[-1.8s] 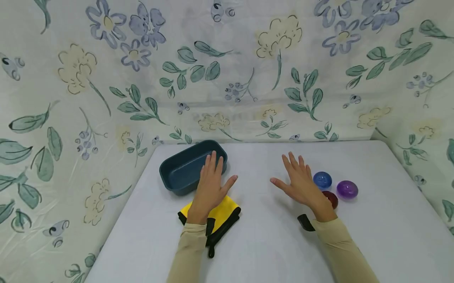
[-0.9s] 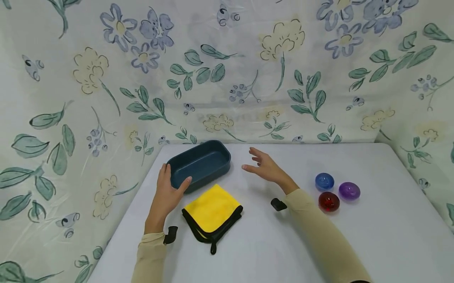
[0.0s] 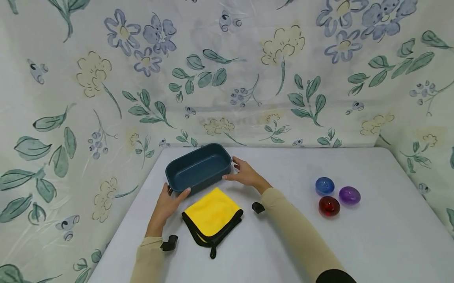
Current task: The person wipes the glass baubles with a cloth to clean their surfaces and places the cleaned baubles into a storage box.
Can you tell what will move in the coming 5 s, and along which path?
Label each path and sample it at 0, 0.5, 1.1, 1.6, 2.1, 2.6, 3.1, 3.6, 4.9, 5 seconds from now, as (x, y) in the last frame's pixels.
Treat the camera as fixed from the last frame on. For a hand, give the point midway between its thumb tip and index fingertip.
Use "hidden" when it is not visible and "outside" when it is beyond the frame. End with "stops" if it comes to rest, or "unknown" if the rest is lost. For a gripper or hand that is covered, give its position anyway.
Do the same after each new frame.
dark teal storage box: (199, 169) (199, 169) (206, 168) (215, 167) (223, 166) (233, 164) (243, 163) (251, 162) (258, 162) (258, 162)
left hand: (168, 184) (171, 183) (178, 181) (186, 180) (193, 177) (201, 174) (209, 171) (216, 170) (222, 166) unknown
right hand: (217, 166) (214, 164) (219, 164) (226, 166) (234, 166) (243, 166) (253, 166) (261, 166) (273, 165) (274, 164)

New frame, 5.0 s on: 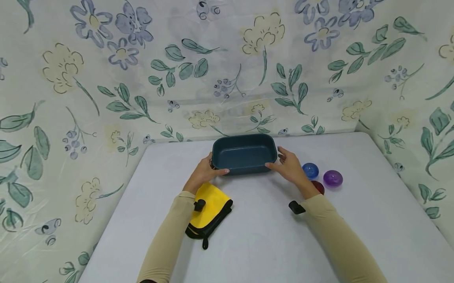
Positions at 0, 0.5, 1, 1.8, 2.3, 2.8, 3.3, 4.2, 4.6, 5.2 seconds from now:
right hand: (260, 155) (291, 159) (324, 169) (320, 179) (320, 178) (320, 178) (320, 178) (321, 179) (320, 179) (322, 175)

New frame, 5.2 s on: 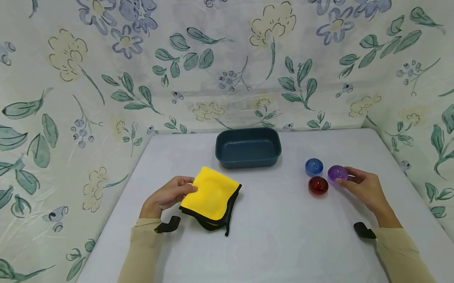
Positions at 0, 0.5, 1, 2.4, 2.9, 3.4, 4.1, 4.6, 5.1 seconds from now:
yellow cloth with black trim: (211, 197) (218, 186) (228, 174) (240, 164) stops
purple glass bauble: (338, 174) (329, 164) (306, 158) (254, 157) (252, 160) stops
left hand: (190, 187) (196, 179) (207, 167) (221, 157) (223, 159) (225, 161) (224, 161) (223, 157) (230, 162)
right hand: (326, 172) (320, 163) (297, 157) (245, 157) (241, 161) (241, 160) (243, 155) (243, 159) (241, 161)

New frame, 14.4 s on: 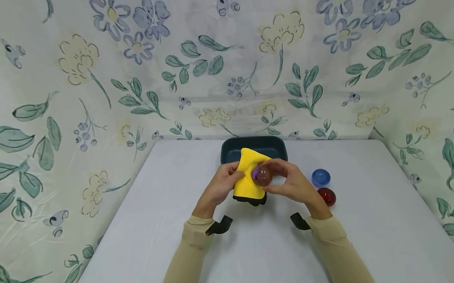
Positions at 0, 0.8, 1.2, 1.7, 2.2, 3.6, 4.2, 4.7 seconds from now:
yellow cloth with black trim: (250, 176) (252, 176) (256, 179) (259, 183) (255, 183) (250, 179) (256, 184) (252, 184)

